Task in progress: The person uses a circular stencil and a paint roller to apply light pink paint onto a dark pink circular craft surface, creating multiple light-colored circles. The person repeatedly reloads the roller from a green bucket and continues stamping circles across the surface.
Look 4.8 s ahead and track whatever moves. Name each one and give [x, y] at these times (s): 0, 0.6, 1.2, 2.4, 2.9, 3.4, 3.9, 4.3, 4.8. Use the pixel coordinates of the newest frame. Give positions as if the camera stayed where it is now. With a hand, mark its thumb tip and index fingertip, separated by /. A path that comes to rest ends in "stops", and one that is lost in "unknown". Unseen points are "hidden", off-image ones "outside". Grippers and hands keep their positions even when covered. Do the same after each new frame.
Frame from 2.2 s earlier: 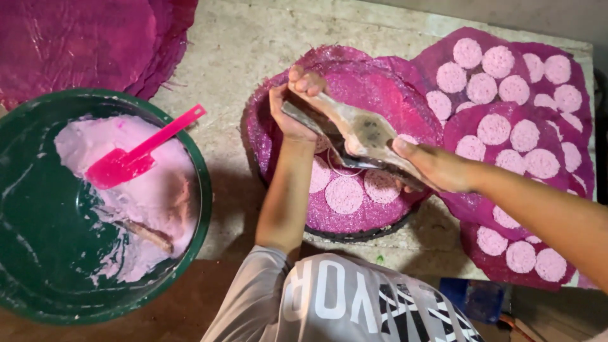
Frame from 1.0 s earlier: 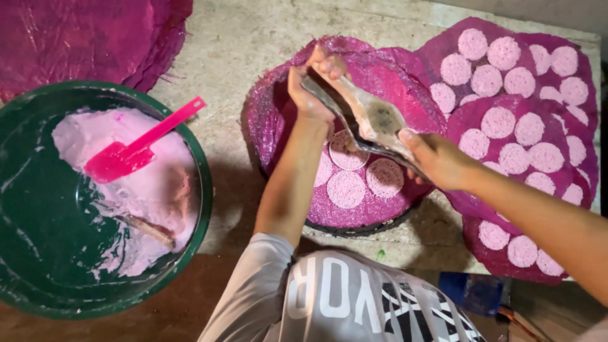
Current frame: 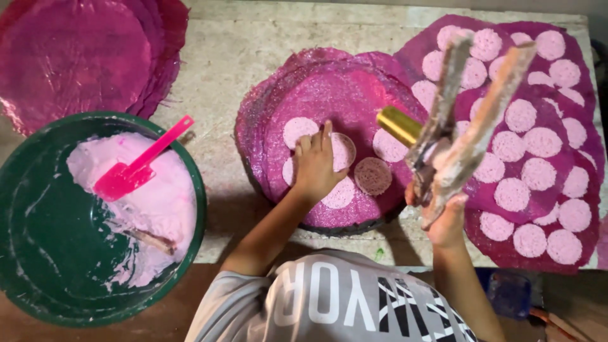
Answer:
wooden dough press with brass nozzle: [445, 152] [493, 175] [385, 114] [379, 104] [383, 86] [425, 85] [454, 146] [480, 160] [411, 166]
white ring mold: [337, 152] [363, 119] [361, 128] [361, 128] [361, 128] [361, 128] [364, 126] [328, 97] [323, 104]
left hand: [348, 173]/[324, 121] [370, 128]/[351, 83] [301, 56]/[327, 66] [308, 59]/[324, 68] [314, 43]/[331, 50] [350, 114]/[339, 87] [366, 148]/[355, 95] [332, 116]/[325, 93] [357, 181]/[356, 117]
right hand: [472, 204]/[422, 176] [506, 229]/[457, 202] [418, 112]/[423, 156] [404, 106]/[417, 137] [410, 94]/[419, 116] [449, 104]/[436, 127] [469, 181]/[432, 188] [496, 199]/[449, 196] [430, 213]/[418, 199]

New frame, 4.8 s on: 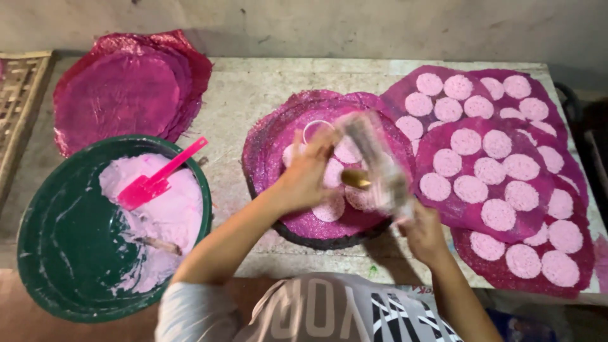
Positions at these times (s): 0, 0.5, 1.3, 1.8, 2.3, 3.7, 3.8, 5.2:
wooden dough press with brass nozzle: [384, 179] [295, 325] [35, 278] [38, 286] [43, 285] [37, 263] [67, 259] [32, 260]
wooden-handled knife: [156, 243] [156, 243] [156, 243] [122, 229] [169, 234] [94, 244] [94, 249] [86, 222]
left hand: [338, 192]/[335, 137] [300, 303]/[300, 301] [68, 303]/[78, 293] [62, 276]/[45, 270] [67, 266]/[36, 256] [53, 265]/[2, 241] [69, 268]/[33, 233] [49, 260]/[7, 231]
right hand: [400, 218]/[394, 211] [328, 340]/[325, 286] [91, 190]/[41, 184] [166, 233]/[140, 225] [187, 229]/[180, 221] [78, 268]/[76, 256] [83, 269]/[80, 258] [81, 248]/[72, 240]

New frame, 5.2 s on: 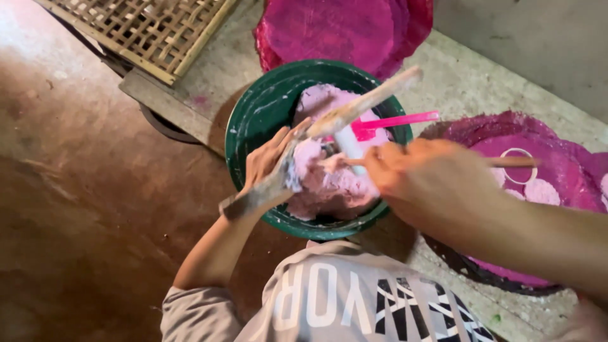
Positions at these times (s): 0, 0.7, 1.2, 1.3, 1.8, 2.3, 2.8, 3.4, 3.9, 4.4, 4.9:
wooden dough press with brass nozzle: [300, 157] [275, 127] [275, 122] [258, 116] [381, 193] [461, 279] [549, 251] outside [584, 263] [585, 274] [550, 259]
wooden-handled knife: [418, 162] [340, 183] [338, 174] [337, 181] [338, 178] stops
stack of round magenta mesh sheets: [518, 198] [518, 198] [518, 198] [518, 198] [518, 198] [518, 198] [518, 198] [482, 204] [489, 210] [469, 206] [488, 212]
left hand: [305, 162]/[305, 122] [284, 130]/[273, 113] [288, 131]/[269, 102] [276, 124]/[254, 91] [362, 229]/[381, 204] [444, 288]/[464, 268] [491, 239]/[518, 223] [416, 177]/[409, 161] [433, 231]/[431, 216] [420, 245]/[427, 241] [428, 227]/[407, 191]
right hand: [398, 182]/[391, 170] [350, 193]/[336, 161] [350, 185]/[336, 156] [349, 193]/[333, 166] [494, 175]/[434, 117] [505, 300]/[520, 297] outside/[538, 272] outside/[570, 277] [593, 325]/[541, 274] [589, 330]/[541, 285] [590, 320]/[517, 281]

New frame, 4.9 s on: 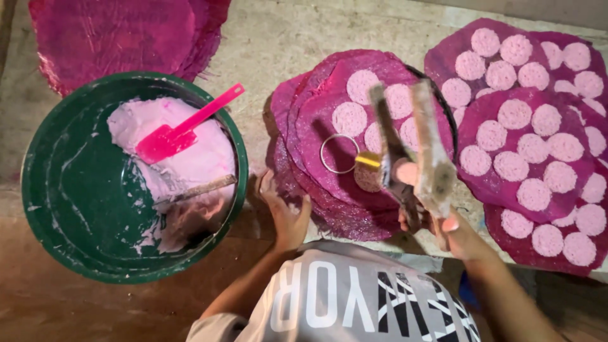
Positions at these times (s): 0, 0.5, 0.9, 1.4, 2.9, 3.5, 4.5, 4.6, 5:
wooden dough press with brass nozzle: [418, 171] [383, 143] [345, 131] [352, 118] [424, 135] [481, 162] [400, 141] [368, 139] [331, 125]
white ring mold: [339, 154] [339, 154] [339, 154] [339, 154] [338, 149] [313, 119] [314, 150] stops
left hand: [307, 193]/[270, 168] [303, 96]/[319, 78] [262, 89]/[275, 84] [275, 78]/[291, 73] [342, 175]/[325, 124] [320, 141]/[300, 86] [297, 146]/[266, 124] [287, 123]/[284, 89] [231, 86]/[260, 93]
right hand: [454, 221]/[405, 199] [427, 143]/[405, 178] [380, 135]/[388, 175] [383, 129]/[389, 151] [454, 173]/[411, 162] [503, 207]/[459, 173] [430, 159]/[400, 167] [405, 149]/[392, 174] [360, 122]/[372, 153]

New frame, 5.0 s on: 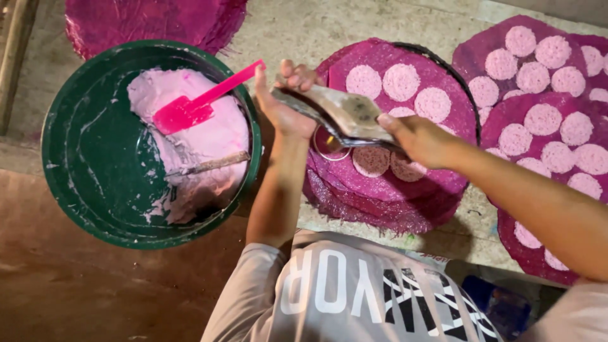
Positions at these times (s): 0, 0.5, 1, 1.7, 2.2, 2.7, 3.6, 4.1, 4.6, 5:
wooden dough press with brass nozzle: [353, 118] [349, 121] [340, 129] [348, 296] [242, 308] [102, 206] [91, 216] [127, 202] [121, 179] [137, 189]
wooden-handled knife: [211, 164] [211, 164] [211, 164] [211, 164] [211, 164] [211, 164] [231, 201] [234, 143] [214, 153] [226, 166]
left hand: [255, 70]/[284, 79] [271, 84]/[287, 93] [262, 81]/[280, 92] [317, 306]/[333, 277] [214, 285]/[228, 266] [128, 230]/[128, 212] [126, 204]/[86, 191] [149, 197]/[102, 162] [152, 185]/[126, 160] [176, 189]/[130, 159]
right hand: [384, 117]/[393, 150] [378, 123]/[393, 145] [368, 130]/[376, 152] [383, 304]/[365, 224] [293, 324]/[303, 302] [195, 159]/[156, 133] [254, 213]/[231, 194] [248, 149]/[221, 136] [229, 170]/[217, 163] [221, 190]/[210, 181]

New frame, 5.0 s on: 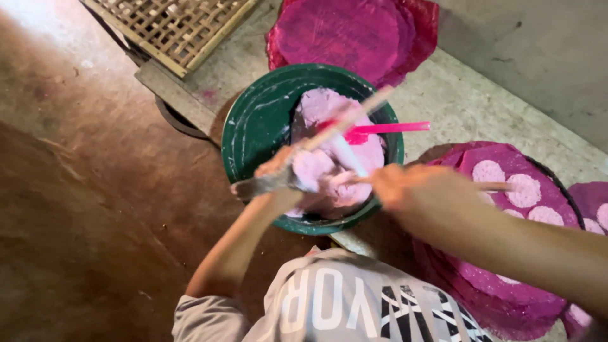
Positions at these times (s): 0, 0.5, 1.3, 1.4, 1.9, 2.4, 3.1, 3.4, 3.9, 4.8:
wooden dough press with brass nozzle: [299, 166] [296, 156] [312, 161] [314, 161] [288, 135] [279, 130] [454, 227] [448, 260] [495, 249] [498, 216]
wooden-handled knife: [404, 182] [404, 178] [418, 172] [394, 179] [346, 156] [350, 168] [321, 177] stops
left hand: [323, 181]/[314, 143] [310, 165]/[294, 122] [327, 183]/[320, 128] [331, 182]/[327, 130] [306, 145]/[281, 106] [294, 137]/[268, 104] [411, 249]/[427, 227] [422, 267]/[427, 246] [470, 262]/[489, 234] [454, 138]/[474, 141]
right hand: [395, 197]/[388, 188] [416, 193]/[403, 184] [399, 186]/[393, 176] [374, 185]/[372, 173] [355, 174]/[343, 142] [361, 180]/[348, 154] [581, 215]/[563, 140] [521, 316]/[522, 281] [551, 286]/[514, 241] [525, 242]/[493, 270]

